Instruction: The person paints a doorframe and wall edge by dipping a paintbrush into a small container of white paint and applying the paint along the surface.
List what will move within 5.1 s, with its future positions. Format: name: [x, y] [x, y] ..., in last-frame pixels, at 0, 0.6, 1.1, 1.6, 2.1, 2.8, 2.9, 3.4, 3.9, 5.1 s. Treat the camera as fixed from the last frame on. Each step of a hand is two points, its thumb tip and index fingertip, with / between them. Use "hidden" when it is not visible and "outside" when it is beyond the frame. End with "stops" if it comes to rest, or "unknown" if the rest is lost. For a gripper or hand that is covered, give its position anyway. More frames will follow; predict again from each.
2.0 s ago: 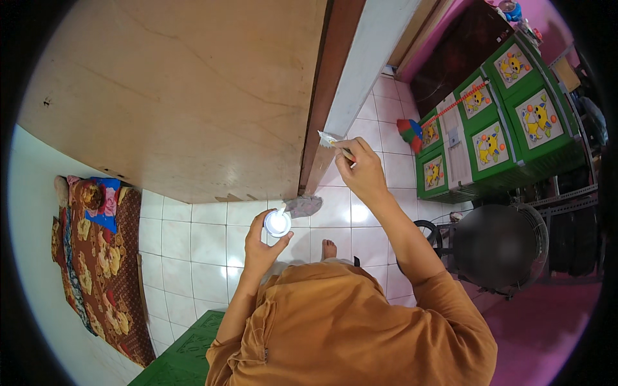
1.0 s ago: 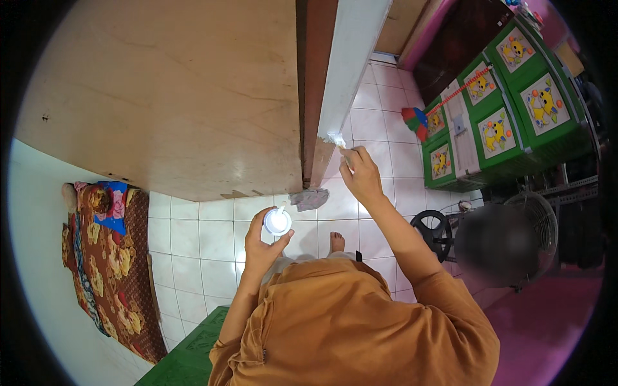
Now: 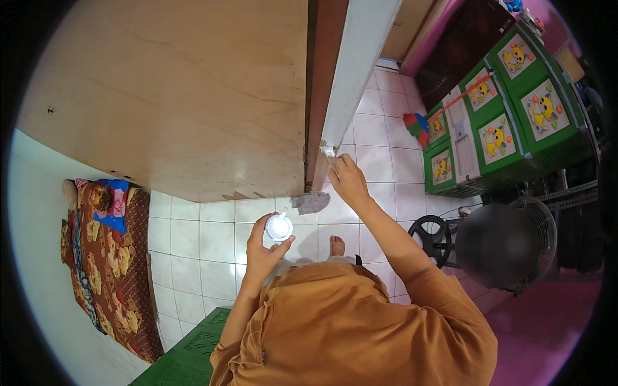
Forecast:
small paintbrush with wooden handle: [330, 159] [323, 154] [335, 161] [384, 156] [412, 136] [429, 130] [435, 129] [445, 125] [448, 125] [414, 156]
small cup of white paint: [279, 229] [267, 230] [278, 227] [317, 219] [369, 208] [397, 196] [398, 196] [408, 195] [418, 196] [397, 237]
left hand: [292, 238]/[275, 215] [281, 239]/[265, 217] [293, 237]/[276, 215] [332, 228]/[315, 206] [381, 215]/[365, 194] [409, 203]/[393, 184] [409, 203]/[393, 184] [418, 201]/[403, 182] [427, 200]/[413, 183] [409, 240]/[392, 227]
right hand: [332, 169]/[332, 160] [321, 166]/[322, 156] [335, 172]/[334, 161] [385, 164]/[385, 155] [412, 138]/[411, 134] [431, 133]/[429, 128] [436, 134]/[435, 128] [446, 130]/[445, 124] [449, 131]/[449, 125] [415, 160]/[413, 151]

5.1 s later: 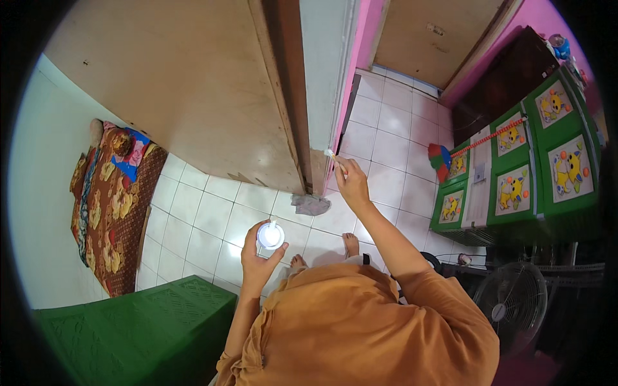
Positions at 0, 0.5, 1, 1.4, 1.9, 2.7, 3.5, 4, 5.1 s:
small paintbrush with wooden handle: [336, 161] [373, 144] [380, 151] [382, 142] [387, 141] [441, 117] [358, 233] [322, 239] [361, 196]
small cup of white paint: [270, 236] [329, 222] [330, 238] [324, 241] [331, 242] [323, 259] [308, 235] [301, 232] [334, 201]
left hand: [286, 246]/[268, 224] [346, 227]/[325, 208] [348, 243]/[325, 224] [341, 245]/[319, 226] [349, 247]/[326, 228] [341, 264]/[318, 246] [322, 242]/[301, 221] [315, 241]/[295, 219] [347, 211]/[329, 191]
right hand: [337, 167]/[336, 156] [374, 148]/[372, 139] [380, 159]/[379, 148] [385, 151]/[384, 141] [389, 146]/[388, 136] [446, 133]/[448, 119] [372, 231]/[367, 223] [324, 242]/[321, 235] [381, 187]/[376, 192]

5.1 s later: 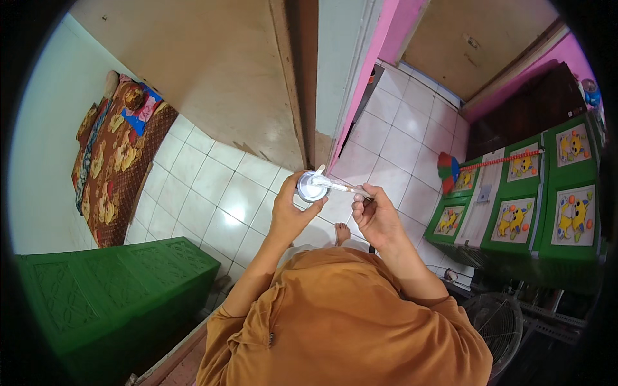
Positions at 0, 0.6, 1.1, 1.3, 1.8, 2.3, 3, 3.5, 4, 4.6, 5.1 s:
small paintbrush with wooden handle: [344, 188] [414, 161] [412, 141] [409, 138] [414, 131] [413, 129] [415, 124] [410, 127] [411, 126] [416, 121] [409, 132]
small cup of white paint: [312, 186] [374, 168] [383, 176] [383, 180] [382, 182] [385, 179] [396, 178] [394, 179] stops
left hand: [324, 200]/[309, 174] [386, 180]/[373, 155] [397, 183]/[377, 163] [396, 185]/[378, 168] [393, 189]/[377, 170] [396, 185]/[380, 167] [406, 185]/[391, 166] [405, 186]/[389, 167] stops
right hand: [368, 184]/[361, 188] [432, 163]/[426, 165] [422, 142]/[417, 145] [416, 138]/[412, 141] [421, 131]/[416, 131] [420, 128]/[415, 129] [422, 123]/[416, 123] [415, 127]/[411, 127] [417, 127]/[411, 127] [422, 123]/[417, 121] [411, 137]/[410, 132]

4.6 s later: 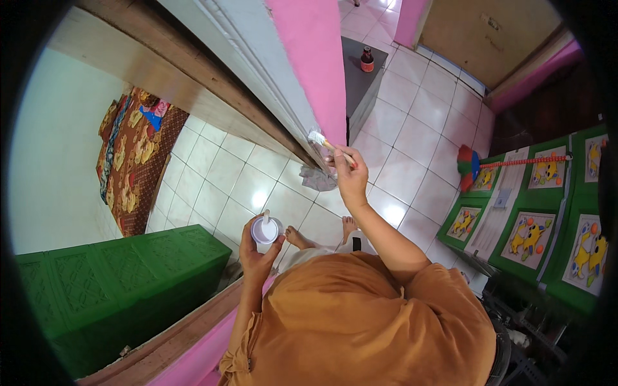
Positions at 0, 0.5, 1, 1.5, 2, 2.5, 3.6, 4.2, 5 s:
small paintbrush with wooden handle: [330, 148] [338, 156] [337, 157] [343, 155] [342, 157] [334, 158] [345, 156] [314, 193] [241, 200]
small cup of white paint: [266, 231] [268, 233] [262, 234] [267, 234] [264, 236] [257, 241] [268, 243] [242, 260] [182, 272]
left hand: [281, 238]/[261, 217] [285, 240]/[265, 219] [280, 241]/[258, 219] [284, 241]/[263, 219] [283, 244]/[260, 221] [274, 248]/[252, 226] [285, 250]/[262, 228] [257, 269]/[237, 246] [192, 279]/[181, 261]
right hand: [338, 152]/[335, 148] [341, 163]/[340, 156] [340, 163]/[338, 157] [345, 163]/[344, 155] [344, 164]/[342, 157] [338, 165]/[337, 159] [346, 164]/[346, 158] [316, 199]/[320, 190] [241, 207]/[243, 197]

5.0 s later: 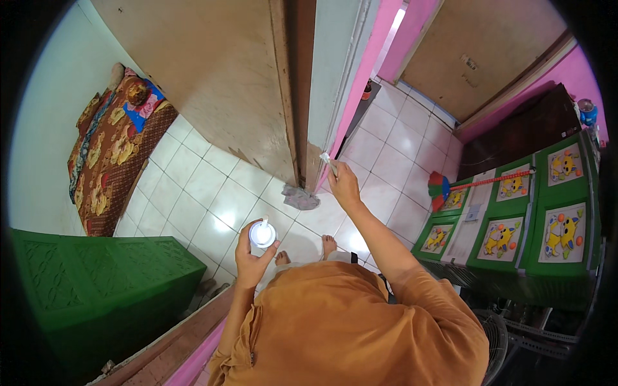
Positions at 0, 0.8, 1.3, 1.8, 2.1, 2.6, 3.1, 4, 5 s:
small paintbrush with wooden handle: [330, 164] [334, 161] [335, 159] [330, 189] [312, 214] [253, 240] [206, 240] [207, 176] [254, 152]
small cup of white paint: [262, 235] [258, 230] [254, 233] [241, 239] [217, 246] [193, 238] [207, 224] [196, 172] [202, 148]
left hand: [277, 243]/[261, 223] [274, 237]/[257, 217] [271, 239]/[255, 219] [255, 247]/[240, 226] [229, 255]/[216, 233] [201, 250]/[192, 227] [215, 237]/[205, 208] [200, 186]/[199, 159] [205, 159]/[207, 139]
right hand: [330, 170]/[332, 162] [333, 172]/[335, 163] [335, 169]/[338, 160] [330, 194]/[335, 187] [314, 218]/[317, 212] [260, 246]/[260, 238] [208, 241]/[209, 235] [215, 177]/[216, 174] [257, 157]/[258, 158]

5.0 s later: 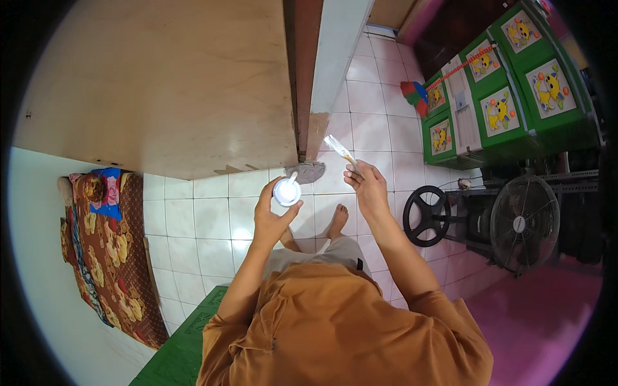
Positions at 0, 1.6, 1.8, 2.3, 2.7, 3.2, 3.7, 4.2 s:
small paintbrush with wooden handle: [349, 158] [322, 128] [322, 128] [312, 134] [301, 130] [298, 131] [306, 131] [320, 130]
small cup of white paint: [286, 193] [242, 197] [245, 195] [245, 200] [235, 207] [233, 208] [241, 205] [255, 207]
left hand: [301, 203]/[282, 178] [254, 204]/[238, 185] [257, 203]/[241, 184] [257, 208]/[241, 188] [247, 214]/[230, 195] [246, 215]/[230, 195] [255, 214]/[239, 194] [267, 215]/[251, 194]
right hand: [362, 162]/[356, 163] [326, 128]/[327, 129] [327, 126]/[327, 128] [313, 140]/[315, 135] [300, 140]/[304, 132] [297, 141]/[301, 134] [305, 142]/[308, 131] [319, 141]/[322, 131]

